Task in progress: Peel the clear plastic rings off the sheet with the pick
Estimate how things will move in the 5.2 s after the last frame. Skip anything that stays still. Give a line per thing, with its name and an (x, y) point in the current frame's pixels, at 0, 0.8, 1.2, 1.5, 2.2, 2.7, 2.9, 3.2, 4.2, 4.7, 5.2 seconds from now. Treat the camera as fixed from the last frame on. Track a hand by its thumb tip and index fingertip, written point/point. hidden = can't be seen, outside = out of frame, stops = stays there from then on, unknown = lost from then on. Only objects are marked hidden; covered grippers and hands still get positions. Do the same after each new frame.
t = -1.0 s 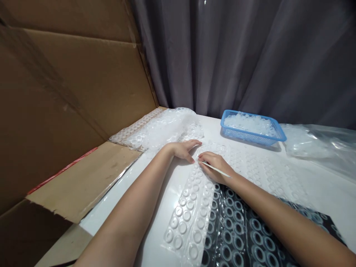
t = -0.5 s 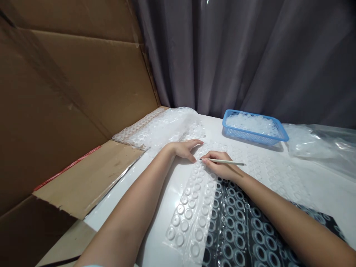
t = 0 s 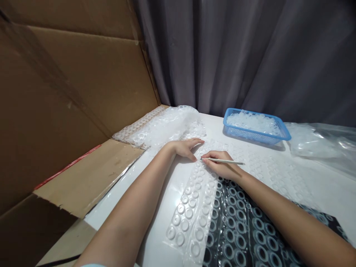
thin white pick with dark tip: (222, 160) (224, 161) (223, 161) (224, 161) (224, 161) (222, 165) (220, 171) (226, 161) (223, 165) (220, 173) (229, 165)
left hand: (195, 162)/(204, 142) (195, 162)/(205, 142) (195, 162)/(205, 142) (195, 162)/(205, 142) (195, 162)/(205, 143) (196, 162)/(205, 142) (195, 162)/(204, 142) (196, 162)/(205, 142) (194, 168)/(204, 143) stops
right hand: (204, 160)/(201, 161) (205, 160)/(203, 161) (204, 161)/(202, 161) (205, 161)/(202, 162) (205, 161)/(202, 162) (203, 162)/(201, 163) (203, 160)/(200, 162) (214, 148)/(211, 147) (203, 165)/(201, 167) (201, 168)/(199, 170) (207, 161)/(206, 162)

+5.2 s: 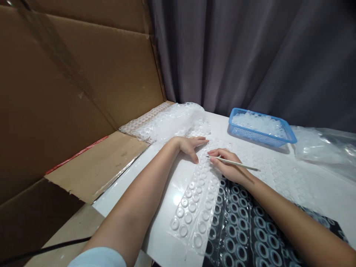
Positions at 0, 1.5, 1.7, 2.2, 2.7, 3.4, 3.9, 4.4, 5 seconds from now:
thin white pick with dark tip: (233, 162) (226, 174) (227, 175) (228, 175) (224, 185) (226, 192) stops
left hand: (197, 165)/(208, 141) (196, 174)/(206, 149) (194, 178)/(206, 149) unknown
right hand: (212, 158)/(211, 159) (204, 176)/(203, 176) (204, 176)/(203, 176) (204, 176)/(204, 177) (202, 179)/(199, 179) (202, 180)/(201, 181) stops

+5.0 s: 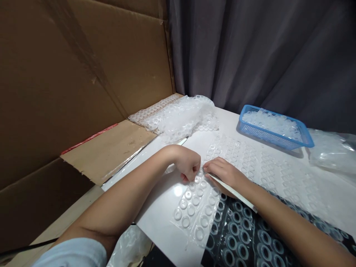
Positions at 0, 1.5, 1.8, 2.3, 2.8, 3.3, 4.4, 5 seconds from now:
thin white pick with dark tip: (231, 190) (232, 185) (233, 186) (234, 178) (230, 181) (230, 204) (237, 201) (236, 179)
left hand: (189, 179)/(186, 182) (193, 173)/(188, 174) (192, 175)/(188, 175) (194, 177)/(190, 175) (194, 177)/(190, 175) (192, 175)/(189, 174) (196, 175)/(190, 172) (198, 175)/(190, 174)
right hand: (208, 176)/(205, 176) (209, 174)/(206, 175) (211, 168)/(207, 170) (208, 174)/(206, 174) (206, 177)/(204, 180) (209, 178)/(206, 181) (209, 177)/(207, 181) (216, 164)/(214, 162)

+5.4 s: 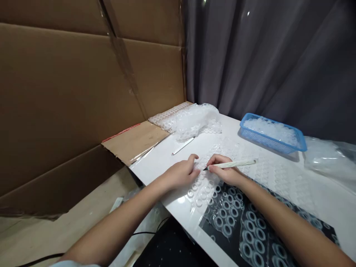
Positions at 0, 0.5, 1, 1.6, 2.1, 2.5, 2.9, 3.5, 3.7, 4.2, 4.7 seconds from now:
thin white pick with dark tip: (231, 165) (224, 169) (223, 178) (232, 173) (221, 176) (221, 176) (220, 187) (224, 173) (219, 179) (220, 187) (224, 184)
left hand: (200, 172)/(198, 163) (195, 176)/(198, 170) (195, 176)/(197, 171) (193, 177)/(195, 171) (193, 186)/(196, 179) (192, 185)/(195, 179) (192, 184)/(194, 183) (189, 184)/(191, 179) (190, 185)/(191, 181) (190, 185)/(191, 184) (187, 186)/(189, 181)
right hand: (209, 167)/(209, 168) (205, 170)/(203, 169) (203, 172)/(200, 173) (214, 158)/(212, 158) (202, 176)/(198, 175) (201, 176)/(198, 176) (200, 179)/(196, 180) (202, 174)/(201, 173) (198, 182)/(195, 182) (196, 184)/(194, 185) (201, 176)/(200, 176)

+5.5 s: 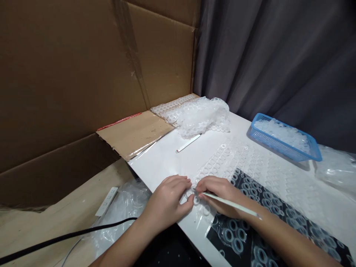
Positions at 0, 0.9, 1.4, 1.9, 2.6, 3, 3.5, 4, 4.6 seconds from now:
thin white pick with dark tip: (229, 203) (227, 201) (228, 214) (232, 226) (235, 176) (238, 163) (184, 159) (189, 143) (189, 143)
flat white craft knife: (189, 142) (189, 142) (189, 142) (189, 142) (189, 142) (189, 142) (191, 142) outside hidden
left hand: (190, 195)/(195, 187) (189, 198)/(193, 190) (189, 198)/(193, 191) (191, 196)/(190, 192) (185, 189)/(181, 185) (198, 172)/(201, 167) (180, 147)/(178, 147) outside/(340, 248) outside
right hand: (201, 195)/(197, 197) (200, 204)/(196, 202) (197, 206)/(194, 207) (200, 201)/(195, 200) (212, 173)/(210, 172) (221, 158)/(217, 160) (200, 153)/(196, 151) outside/(343, 190) outside

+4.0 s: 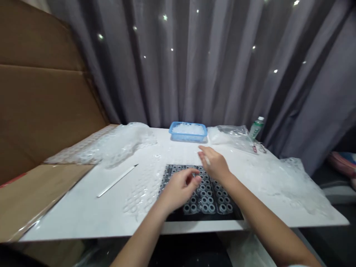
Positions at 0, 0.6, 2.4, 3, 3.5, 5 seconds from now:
flat white craft knife: (207, 159) (261, 199) (270, 207) (265, 205) (263, 202) (251, 187)
left hand: (200, 177)/(201, 175) (228, 203)/(228, 205) (258, 243)/(255, 241) (229, 205)/(229, 207) (226, 191)/(225, 197) (227, 190)/(226, 194)
right hand: (200, 153)/(197, 151) (242, 201)/(246, 203) (243, 204)/(244, 205) (241, 204)/(242, 207) (241, 200)/(243, 206) (234, 188)/(236, 192)

